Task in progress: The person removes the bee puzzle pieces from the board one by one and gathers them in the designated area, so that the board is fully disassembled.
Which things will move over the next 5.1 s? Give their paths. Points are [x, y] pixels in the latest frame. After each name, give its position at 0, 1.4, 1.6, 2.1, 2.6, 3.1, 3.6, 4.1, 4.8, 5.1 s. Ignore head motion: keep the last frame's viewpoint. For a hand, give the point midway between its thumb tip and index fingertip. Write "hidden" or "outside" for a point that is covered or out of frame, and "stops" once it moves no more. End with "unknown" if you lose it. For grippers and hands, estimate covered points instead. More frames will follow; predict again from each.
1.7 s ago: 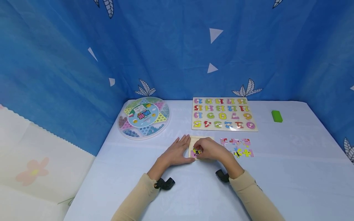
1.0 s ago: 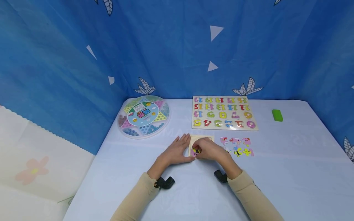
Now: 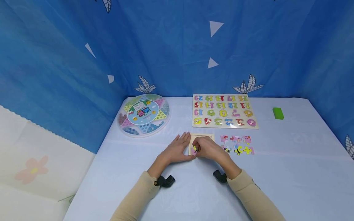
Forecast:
pink corner puzzle piece with bee stripes: [195, 150] [197, 149] [199, 150] [205, 152] [211, 154] [215, 155] [224, 159] [227, 160] stops
right hand: [194, 152] [198, 151] [200, 152] [205, 155] [212, 156] [216, 158] [225, 161] [227, 164] stops

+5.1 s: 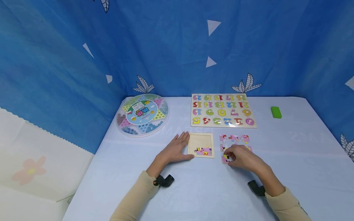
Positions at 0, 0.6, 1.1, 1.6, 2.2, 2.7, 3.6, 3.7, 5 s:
right hand: [227, 162] [227, 163] [225, 160] [218, 157] [207, 155] [203, 154] stops

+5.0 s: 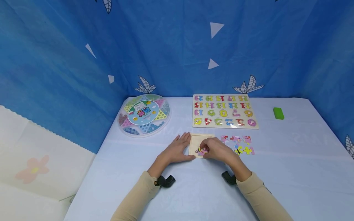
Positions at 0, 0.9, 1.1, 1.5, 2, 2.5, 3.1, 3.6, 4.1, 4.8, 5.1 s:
pink edge puzzle piece with bee picture: [201, 151] [202, 151] [202, 151] [203, 151] [205, 153] [214, 153] [231, 152] [239, 156] [241, 160] stops
right hand: [202, 155] [202, 155] [202, 155] [203, 154] [206, 155] [214, 156] [230, 157] [240, 160] [242, 165] stops

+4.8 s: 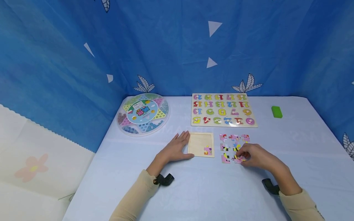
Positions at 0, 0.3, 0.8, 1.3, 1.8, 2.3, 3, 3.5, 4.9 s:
right hand: [240, 164] [239, 164] [239, 164] [239, 163] [234, 159] [225, 157] [213, 154] [208, 153] [208, 154]

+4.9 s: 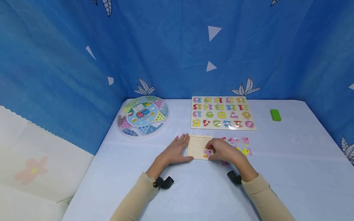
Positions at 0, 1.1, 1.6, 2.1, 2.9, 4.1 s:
pink corner puzzle piece with yellow-orange patch: [207, 153] [207, 154] [207, 154] [212, 154] [240, 152] [250, 163]
right hand: [207, 156] [207, 156] [208, 156] [213, 156] [235, 159] [251, 166]

